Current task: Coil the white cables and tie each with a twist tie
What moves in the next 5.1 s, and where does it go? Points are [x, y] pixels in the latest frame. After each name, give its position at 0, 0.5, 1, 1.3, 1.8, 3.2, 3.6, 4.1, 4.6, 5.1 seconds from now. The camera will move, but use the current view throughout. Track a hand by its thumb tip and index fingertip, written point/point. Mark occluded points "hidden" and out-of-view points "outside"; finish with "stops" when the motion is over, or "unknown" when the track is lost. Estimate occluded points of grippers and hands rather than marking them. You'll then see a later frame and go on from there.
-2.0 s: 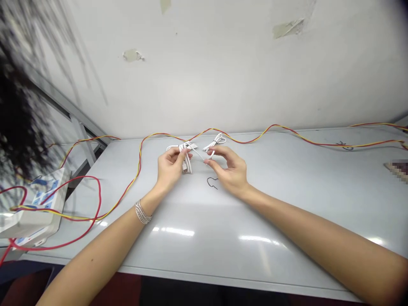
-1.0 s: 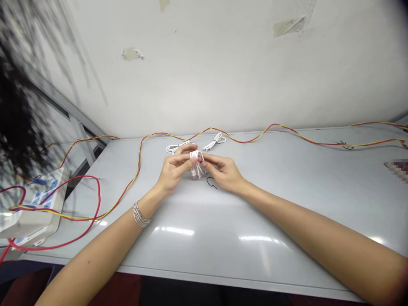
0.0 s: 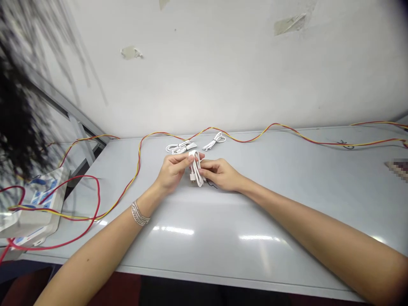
white cable: [196, 168] [198, 166] [198, 163] [199, 161] [200, 161] [203, 165] [205, 164] [200, 155] [190, 149] [202, 158]
black twist tie: [210, 184] [210, 184] [210, 184] [210, 184] [210, 184] [210, 184] [210, 184] [210, 184] [212, 168] [202, 164]
left hand: [196, 157]/[199, 160] [197, 156]/[201, 156] [199, 156]/[201, 160] [203, 161]/[204, 161] [204, 161]/[203, 168] [207, 164]/[210, 172] [209, 167]/[212, 173] [199, 159]/[199, 170] [191, 154]/[187, 164] [200, 163]/[205, 164]
right hand: [196, 171]/[200, 180] [198, 166]/[196, 175] [196, 172]/[202, 179] [198, 169]/[204, 177] [199, 168]/[201, 175] [200, 164]/[200, 156] [204, 159]/[207, 162] [208, 153]/[207, 148] [215, 169]/[218, 173] [203, 166]/[204, 168]

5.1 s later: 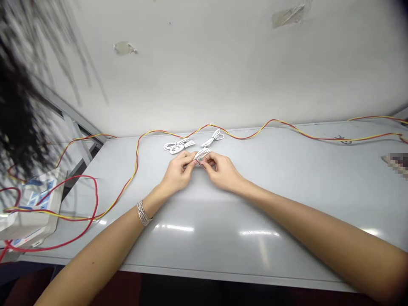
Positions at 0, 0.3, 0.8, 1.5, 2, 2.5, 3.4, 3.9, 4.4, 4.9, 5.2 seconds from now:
white cable: [200, 156] [201, 156] [204, 171] [203, 170] [197, 169] [202, 167] [201, 164] [199, 164] [197, 163] [201, 158] [206, 157]
left hand: [198, 161]/[203, 162] [199, 157]/[195, 171] [203, 169]/[193, 181] [202, 168]/[194, 156] [199, 166]/[193, 155] [200, 169]/[194, 158] [203, 162]/[203, 164] [206, 170]/[201, 156] [200, 164]/[200, 158] [203, 168]/[200, 156] [198, 163]/[199, 152]
right hand: [201, 164]/[202, 166] [201, 163]/[202, 166] [201, 169]/[205, 169] [204, 168]/[201, 162] [204, 164]/[198, 166] [203, 165]/[201, 167] [208, 158]/[207, 161] [206, 160]/[204, 163] [200, 161]/[203, 164] [201, 163]/[203, 163] [203, 160]/[204, 160]

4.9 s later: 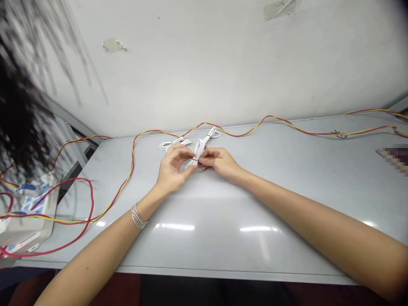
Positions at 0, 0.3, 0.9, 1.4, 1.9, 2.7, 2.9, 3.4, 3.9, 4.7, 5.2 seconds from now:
white cable: [196, 156] [201, 156] [207, 138] stops
white cable: [210, 135] [210, 135] [210, 135] [210, 135] [195, 142] [190, 153] [192, 152] [194, 156] stops
black twist tie: [196, 160] [196, 159] [206, 138] stops
black twist tie: [210, 135] [210, 135] hidden hidden hidden [192, 152] [192, 151] [194, 156] stops
left hand: [199, 166]/[196, 154] [194, 162]/[195, 151] [180, 154]/[179, 148] [196, 163]/[203, 149] [186, 153]/[186, 152] [193, 154]/[190, 150] [192, 153]/[192, 157] [196, 157]/[196, 160] [199, 158]/[199, 163] [197, 155]/[190, 145] [198, 166]/[195, 145]
right hand: [197, 161]/[199, 162] [199, 158]/[200, 159] [202, 154]/[201, 156] [196, 174]/[197, 175] [196, 171]/[195, 172] [195, 152]/[198, 154] [193, 155]/[197, 161] [196, 157]/[196, 156] [196, 155]/[200, 158] [197, 158]/[202, 156] [199, 156]/[202, 155]

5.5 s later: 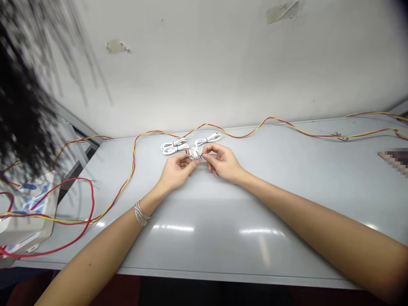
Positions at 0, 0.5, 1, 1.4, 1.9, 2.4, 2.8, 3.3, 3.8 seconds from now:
white cable: [196, 155] [200, 161] [202, 157] [192, 155] [179, 152] [187, 158] [193, 156] stops
left hand: [200, 162]/[197, 163] [199, 163]/[203, 166] [197, 169]/[207, 157] [197, 156]/[195, 159] [172, 140]/[178, 150] [190, 150]/[191, 150] [199, 160]/[199, 155] [195, 155]/[195, 152] [192, 154]/[194, 151]
right hand: [200, 156]/[204, 156] [200, 156]/[205, 157] [203, 155]/[206, 155] [201, 158]/[203, 159] [204, 159]/[202, 159] [201, 152]/[207, 155] [199, 159]/[199, 153] [197, 165]/[199, 155] [197, 161]/[203, 151]

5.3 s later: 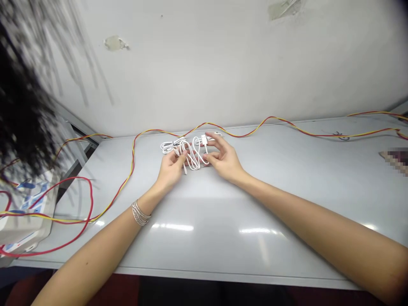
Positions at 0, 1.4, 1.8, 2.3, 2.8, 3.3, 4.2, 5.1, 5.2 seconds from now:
white cable: [193, 155] [193, 157] [193, 159] [192, 159] [193, 159] [195, 160] [198, 158] stops
left hand: [192, 150]/[191, 146] [195, 153]/[194, 150] [199, 157]/[197, 151] [190, 147]/[193, 151] [196, 156]/[195, 149] [198, 156]/[200, 155] [197, 156]/[198, 153] stops
right hand: [202, 156]/[204, 135] [201, 151]/[198, 145] [195, 163]/[194, 150] [196, 159]/[194, 152] [196, 161]/[194, 154] [196, 162]/[195, 158] stops

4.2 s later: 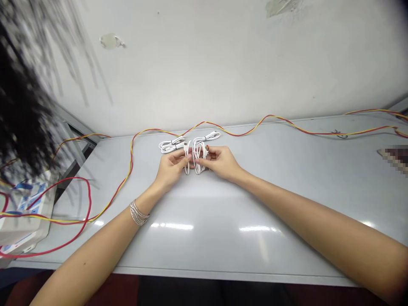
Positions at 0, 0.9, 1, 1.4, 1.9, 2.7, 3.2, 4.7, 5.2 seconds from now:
left hand: [195, 155]/[197, 152] [197, 156]/[196, 152] [194, 155]/[194, 151] [194, 153]/[194, 150] [195, 154]/[193, 148] [200, 158]/[207, 156] [203, 161]/[205, 157] [202, 164]/[200, 174] [198, 162]/[203, 158]
right hand: [194, 160]/[196, 158] [193, 164]/[194, 161] [193, 162]/[193, 159] [194, 159]/[193, 155] [197, 163]/[194, 145] [196, 160]/[196, 149] [197, 161]/[196, 146] [194, 167]/[190, 148] [196, 160]/[199, 155]

